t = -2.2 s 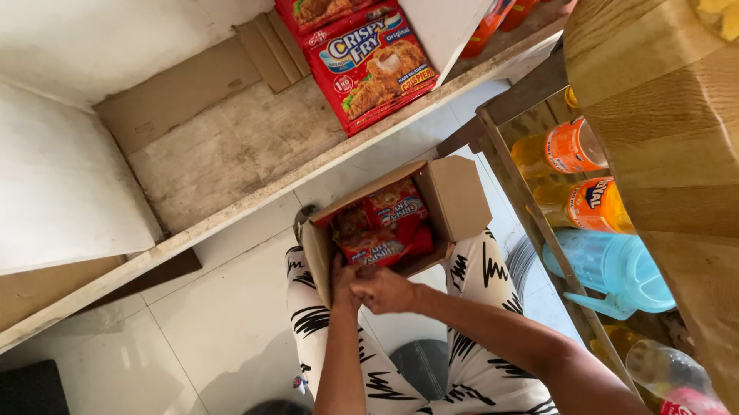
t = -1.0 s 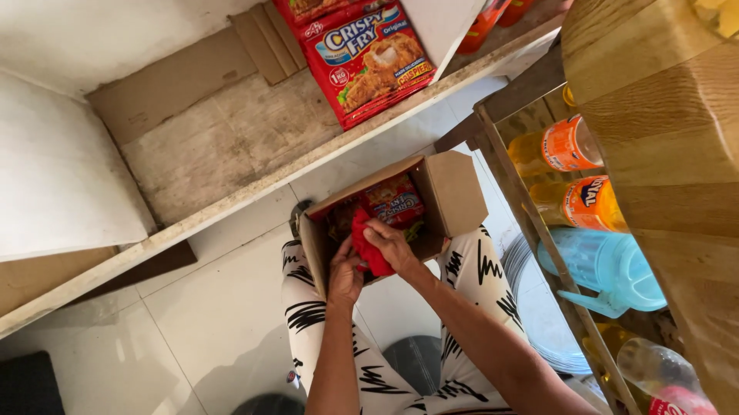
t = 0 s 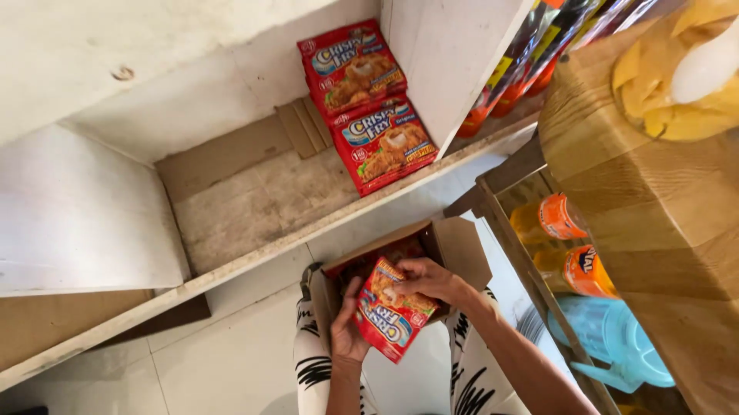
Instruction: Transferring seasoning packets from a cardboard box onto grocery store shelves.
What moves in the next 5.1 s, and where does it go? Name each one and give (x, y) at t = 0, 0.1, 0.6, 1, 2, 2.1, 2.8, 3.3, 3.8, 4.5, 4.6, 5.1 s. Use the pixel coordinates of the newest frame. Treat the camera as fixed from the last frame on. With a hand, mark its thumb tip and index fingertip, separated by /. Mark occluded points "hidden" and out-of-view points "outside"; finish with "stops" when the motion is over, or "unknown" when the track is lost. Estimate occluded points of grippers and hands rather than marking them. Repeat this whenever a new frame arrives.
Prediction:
red Crispy Fry packet: (393, 309) (388, 283) (381, 237) (394, 245) (350, 97) (352, 95) (346, 84) (353, 86) (348, 96) (348, 96) hidden hidden
red cloth: (393, 280) (393, 282) (396, 290) (396, 290) (396, 290) (396, 290) (396, 290) (396, 290) (396, 290) (396, 290) (396, 290) (387, 311)
left hand: (354, 305)/(363, 280) (331, 301)/(355, 276) (364, 272)/(365, 256) (388, 279)/(400, 245) (333, 128)/(326, 106) (333, 123)/(328, 101) (348, 115)/(336, 83) (359, 117)/(338, 77) (339, 133)/(294, 102) (338, 305)/(329, 294) (340, 304)/(335, 294) (338, 301)/(341, 290)
right hand: (395, 291)/(389, 285) (400, 276)/(392, 260) (418, 254)/(417, 233) (409, 263)/(402, 264) (411, 276)/(408, 270) (412, 276)/(409, 271) (404, 282)/(404, 276) (401, 288)/(400, 285) (398, 289)/(396, 290) (393, 310)/(393, 301) (389, 315)/(387, 305) (391, 307)/(388, 295)

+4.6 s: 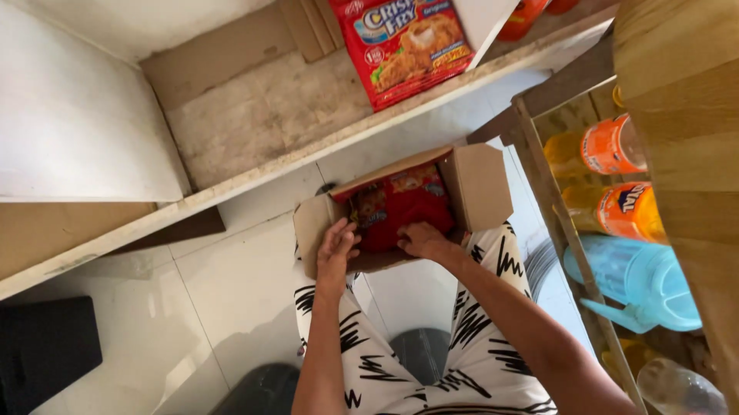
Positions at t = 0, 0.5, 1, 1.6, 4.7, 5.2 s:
red cloth: (406, 217) (396, 237) (399, 239) (386, 244) (446, 201) (486, 211)
open cardboard box: (402, 211) (398, 211) (401, 211) (401, 220) (409, 233) (409, 233)
left hand: (349, 233)/(345, 220) (348, 231)/(351, 217) (357, 230)/(361, 217) (355, 235)/(354, 222) unknown
right hand: (400, 245)/(399, 234) (404, 237)/(401, 224) (392, 247)/(394, 238) (377, 251)/(376, 235) (379, 237)/(375, 233) (402, 232)/(403, 224)

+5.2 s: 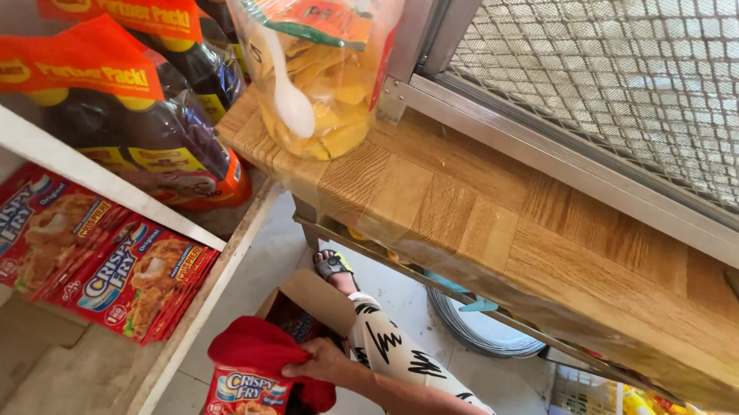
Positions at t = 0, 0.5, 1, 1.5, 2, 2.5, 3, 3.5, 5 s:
red Crispy Fry packet: hidden (254, 399) (290, 383) (274, 360) (250, 355) (169, 265) (160, 253) (153, 256) (150, 257)
red cloth: (263, 348) outside outside outside outside outside outside outside (262, 369)
open cardboard box: (294, 329) (294, 329) (294, 329) (294, 329) (294, 329) (294, 329) (294, 329) (294, 329) (280, 356)
right hand: (287, 374)/(289, 362) (292, 392)/(283, 355) (287, 391)/(284, 353) (282, 371)/(266, 339) (268, 365)/(240, 341) (202, 286)/(194, 269) (185, 269)/(179, 253) (184, 277)/(177, 258) (307, 379)/(303, 369)

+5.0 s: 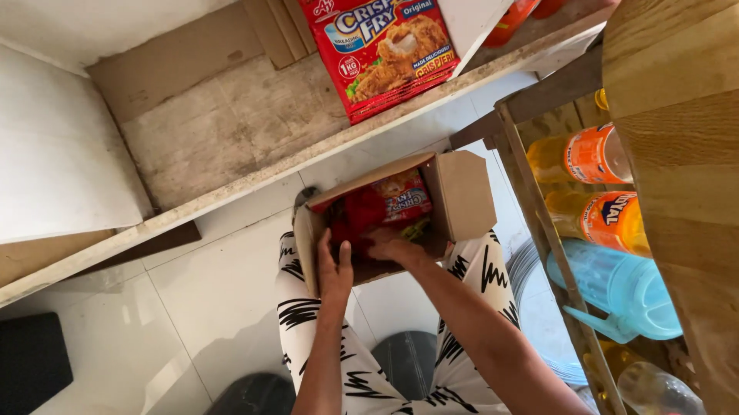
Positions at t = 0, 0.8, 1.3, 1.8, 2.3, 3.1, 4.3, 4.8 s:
red Crispy Fry packet: (403, 197) (402, 192) (399, 194) (402, 194) (401, 195) (403, 196) (381, 212) (330, 222)
left hand: (346, 244)/(328, 230) (341, 229)/(334, 221) (342, 229)/(336, 223) (346, 231)/(341, 224) (347, 231)/(343, 225) (348, 229)/(345, 223) (367, 234)/(360, 234) (333, 239)/(327, 237)
right hand: (371, 249)/(370, 237) (402, 207)/(399, 208) (403, 209)/(400, 210) (400, 210)/(397, 214) (397, 207)/(397, 207) (416, 208)/(409, 211) (416, 205)/(412, 191) (370, 241)/(364, 237)

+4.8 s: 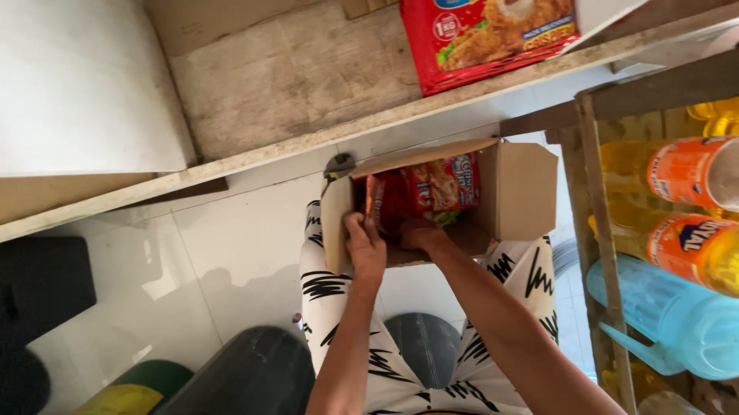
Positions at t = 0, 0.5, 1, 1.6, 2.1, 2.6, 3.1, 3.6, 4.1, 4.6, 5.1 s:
red Crispy Fry packet: (374, 203) (365, 200) (388, 219) (403, 245) (388, 221) (410, 227) (409, 225) (408, 226) (401, 135) outside outside
red cloth: (398, 207) (393, 222) (411, 215) (441, 215) (447, 231) (457, 220) (467, 218) (463, 215) (453, 213) (448, 212) (421, 216)
left hand: (369, 220)/(363, 217) (370, 221)/(363, 196) (384, 225)/(384, 203) (384, 227)/(391, 210) (359, 215)/(365, 196) (382, 226)/(383, 219) (386, 231)/(384, 214) (385, 228)/(392, 217) (372, 168)/(370, 124) outside outside
right hand: (399, 227)/(392, 222) (405, 223)/(401, 203) (406, 182)/(401, 169) (428, 196)/(425, 186) (435, 225)/(432, 194) (445, 207)/(450, 190) (467, 206)/(461, 177) (461, 203)/(464, 178) (461, 198)/(461, 177) (454, 201)/(454, 179) (425, 221)/(441, 181)

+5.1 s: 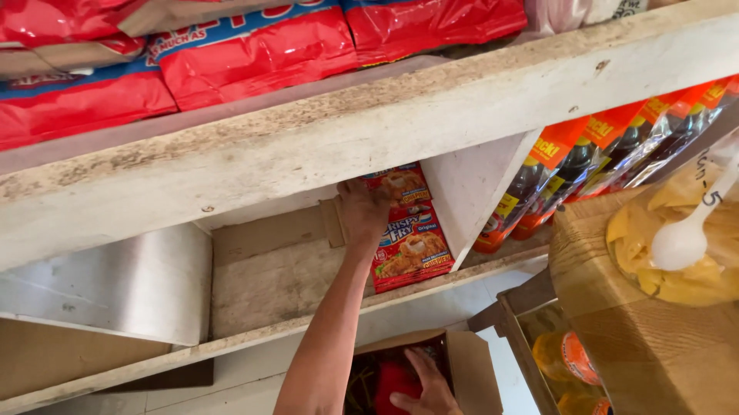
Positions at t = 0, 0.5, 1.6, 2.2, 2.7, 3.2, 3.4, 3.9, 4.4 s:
red Crispy Fry packet: (396, 186) (387, 176) (379, 151) (379, 151) (379, 151) (379, 151) hidden hidden hidden
red Crispy Fry packet: hidden (415, 353) (415, 353) (415, 353) (417, 353) (421, 355) (425, 355) (404, 360) (373, 378)
red cloth: (397, 383) (373, 383) (373, 383) (373, 383) (373, 383) (373, 383) (373, 383) (373, 383) outside
open cardboard box: (413, 378) (413, 378) (396, 366) (398, 370) (413, 376) (406, 376) (403, 376) (394, 378) (390, 370)
left hand: (378, 190)/(352, 168) (377, 201)/(354, 170) (356, 382)/(328, 358) (337, 385)/(317, 364) (366, 398)/(348, 375) (370, 396)/(354, 375) (371, 394)/(356, 374) (370, 384)/(364, 377) (355, 377)/(365, 369)
right hand: (399, 385)/(409, 346) (402, 215)/(386, 183) (380, 357)/(372, 348) (409, 402)/(397, 382) (421, 393)/(423, 380) (422, 390)/(408, 379) (429, 389)/(428, 394) (407, 396)/(404, 387) outside/(377, 414)

